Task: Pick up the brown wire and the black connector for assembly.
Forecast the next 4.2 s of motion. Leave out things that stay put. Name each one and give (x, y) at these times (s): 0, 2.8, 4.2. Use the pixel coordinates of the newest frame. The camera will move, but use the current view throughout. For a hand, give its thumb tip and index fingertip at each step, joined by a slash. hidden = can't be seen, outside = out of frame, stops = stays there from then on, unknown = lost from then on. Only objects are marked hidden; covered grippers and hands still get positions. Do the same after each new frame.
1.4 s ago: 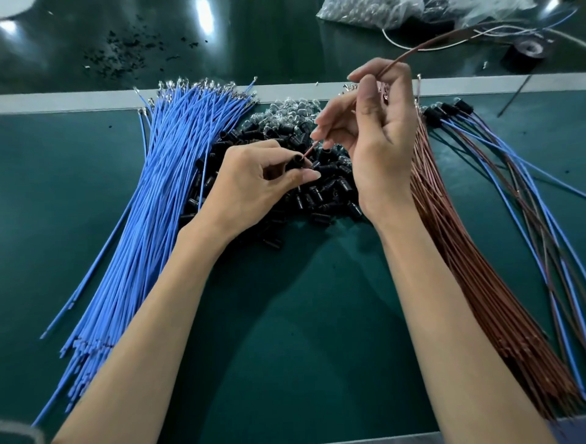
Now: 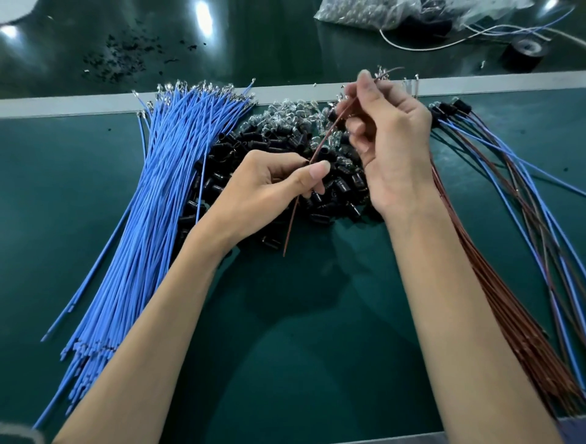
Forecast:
brown wire with metal terminal: (341, 116) (312, 279) (310, 262)
blue wire with metal terminal: hidden (224, 102) (411, 62)
left hand: (325, 164)/(323, 194) (315, 177)/(314, 183) (329, 175)/(324, 162)
right hand: (353, 84)/(344, 98) (260, 2)/(242, 36) outside/(428, 13)

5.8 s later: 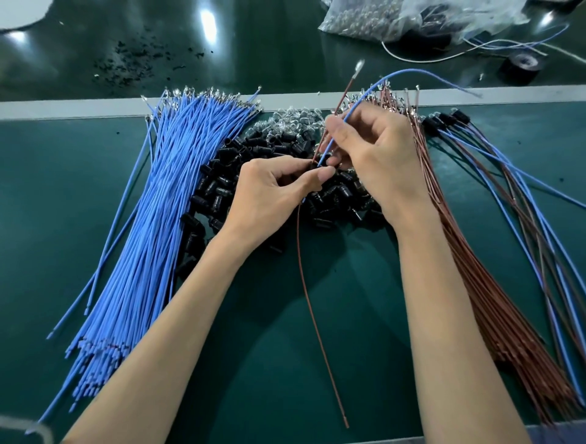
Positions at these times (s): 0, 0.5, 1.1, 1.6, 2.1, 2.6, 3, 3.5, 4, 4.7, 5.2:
brown wire with metal terminal: (299, 261) (292, 240) (282, 213) (288, 240) (280, 291) (286, 291) (278, 313) (237, 306) (239, 306) (229, 315) (243, 305)
blue wire with metal terminal: (380, 82) (306, 109) (274, 181) (281, 258) (278, 282) (281, 280) (254, 307) (226, 311) (228, 310) (217, 315) (238, 305)
black cylindrical connector: (314, 168) (298, 145) (262, 133) (270, 144) (266, 139) (215, 123) hidden hidden hidden (292, 178) (316, 158)
small clear bulb: hidden hidden hidden hidden hidden hidden hidden hidden (302, 140) (306, 159) (326, 139)
left hand: (328, 168)/(327, 174) (313, 139)/(317, 153) (264, 108)/(281, 125) (276, 118)/(290, 140) (266, 114)/(284, 133) (205, 94)/(230, 110) (283, 135)/(294, 148) (316, 162)/(325, 178) (294, 144)/(307, 160) (289, 151)/(311, 169) (294, 165)/(302, 173)
right hand: (322, 123)/(328, 143) (285, 188)/(297, 187) (268, 270)/(294, 274) (263, 203)/(283, 212) (259, 254)/(277, 260) (263, 255)/(272, 252) (303, 171)/(308, 179) (329, 143)/(320, 138) (310, 138)/(296, 130) (308, 163)/(307, 157) (324, 149)/(325, 145)

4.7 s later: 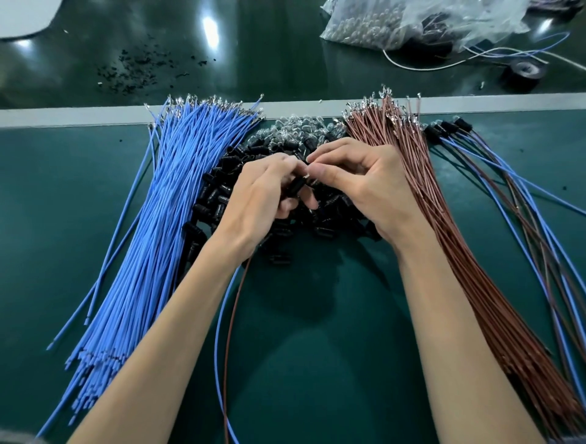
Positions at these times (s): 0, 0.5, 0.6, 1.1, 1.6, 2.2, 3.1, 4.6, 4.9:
brown wire with metal terminal: (230, 325) (245, 315) (242, 311) (225, 315) (222, 317) (212, 324) (215, 322) (201, 343) (201, 343)
blue wire with metal terminal: (218, 325) (239, 314) (237, 310) (226, 315) (223, 317) (215, 319) (214, 322) (210, 327) (210, 327)
black cylindrical connector: (294, 187) (318, 166) (325, 164) (330, 169) (319, 174) hidden hidden hidden hidden
small clear bulb: (308, 168) (328, 147) (335, 146) (343, 149) (339, 156) (321, 155) (321, 157) (311, 172) (313, 169)
left hand: (291, 159)/(313, 177) (296, 174)/(304, 181) (302, 186)/(307, 190) (309, 181)/(312, 186) (310, 185)/(317, 174) (313, 167)/(304, 175) (319, 171)/(321, 175) (308, 172)/(307, 178) (308, 171)/(309, 181)
right hand: (310, 172)/(309, 165) (326, 157)/(327, 153) (332, 153)/(333, 150) (326, 163)/(328, 156) (313, 185)/(316, 177) (319, 162)/(318, 159) (324, 160)/(323, 144) (312, 174)/(309, 169) (313, 168)/(314, 160)

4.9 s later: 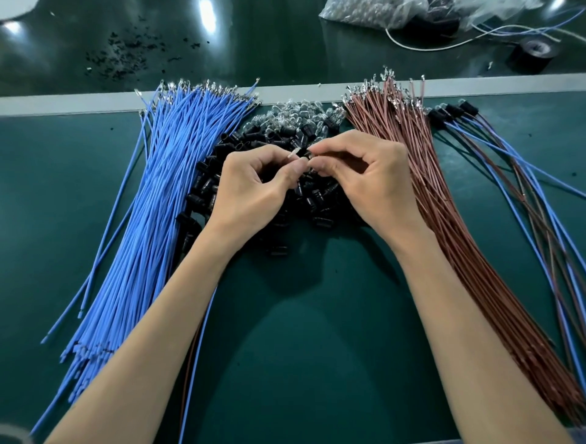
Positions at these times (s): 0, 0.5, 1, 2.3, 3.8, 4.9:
brown wire with metal terminal: (197, 337) (196, 335) (196, 335) (200, 324) (182, 373) hidden
blue wire with metal terminal: (206, 320) (206, 320) (206, 318) (208, 315) (200, 323) (169, 373)
small clear bulb: (310, 157) (310, 159) (312, 154) (314, 153) (312, 155) (314, 168)
left hand: (306, 159)/(306, 169) (307, 159)/(307, 170) (308, 161)/(307, 169) (306, 161)/(306, 163) (298, 146)/(307, 152) (309, 169)/(307, 189)
right hand: (311, 156)/(312, 147) (310, 165)/(310, 145) (308, 160)/(313, 140) (310, 158)/(310, 137) (311, 154)/(324, 132) (315, 170)/(310, 150)

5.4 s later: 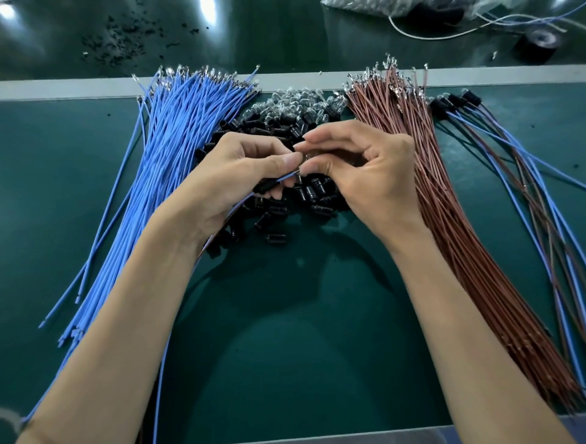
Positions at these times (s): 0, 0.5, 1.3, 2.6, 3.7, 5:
brown wire with metal terminal: (203, 249) (205, 253) (198, 272) hidden hidden hidden
blue wire with metal terminal: (166, 352) (178, 307) (193, 297) (230, 265) (195, 384) (214, 363)
black cylindrical connector: (266, 185) (268, 185) (316, 163) (319, 148) (305, 144) (315, 148)
small clear bulb: (309, 155) (322, 150) (342, 143) (331, 138) hidden hidden
left hand: (304, 160)/(298, 178) (304, 157)/(310, 176) (310, 161)/(317, 187) (314, 144)/(320, 169) (301, 148)/(315, 151) (305, 157)/(315, 160)
right hand: (305, 158)/(306, 135) (304, 159)/(302, 140) (337, 143)/(342, 122) (324, 146)/(326, 115) (306, 124)/(309, 102) (314, 124)/(319, 120)

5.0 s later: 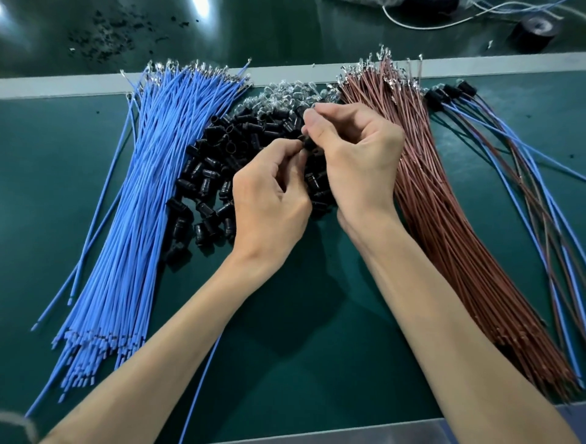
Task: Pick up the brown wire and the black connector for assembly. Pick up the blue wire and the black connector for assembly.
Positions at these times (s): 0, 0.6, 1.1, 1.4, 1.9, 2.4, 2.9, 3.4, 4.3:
brown wire with metal terminal: hidden (242, 291) (241, 307) (240, 318) (235, 320) (448, 207) (530, 203) hidden hidden
blue wire with metal terminal: (209, 362) (220, 330) (217, 355) (240, 327) (241, 320) (468, 232) (530, 193) hidden hidden
black cylindrical connector: (308, 142) (300, 141) (307, 135) (303, 130) (296, 122) (375, 98) (419, 84) (422, 88) (429, 94)
left hand: (297, 151)/(307, 154) (296, 138)/(309, 156) (303, 142)/(314, 164) (291, 145)/(305, 167) (297, 138)/(311, 150) (391, 268)/(415, 238) (412, 284)/(426, 268) (360, 206)/(374, 192) (296, 166)/(297, 155)
right hand: (306, 117)/(311, 113) (298, 124)/(285, 133) (311, 122)/(294, 139) (295, 125)/(298, 109) (301, 90)/(284, 101) (393, 50)/(374, 43) (426, 93)/(401, 70) (352, 99)/(356, 94) (302, 139)/(297, 123)

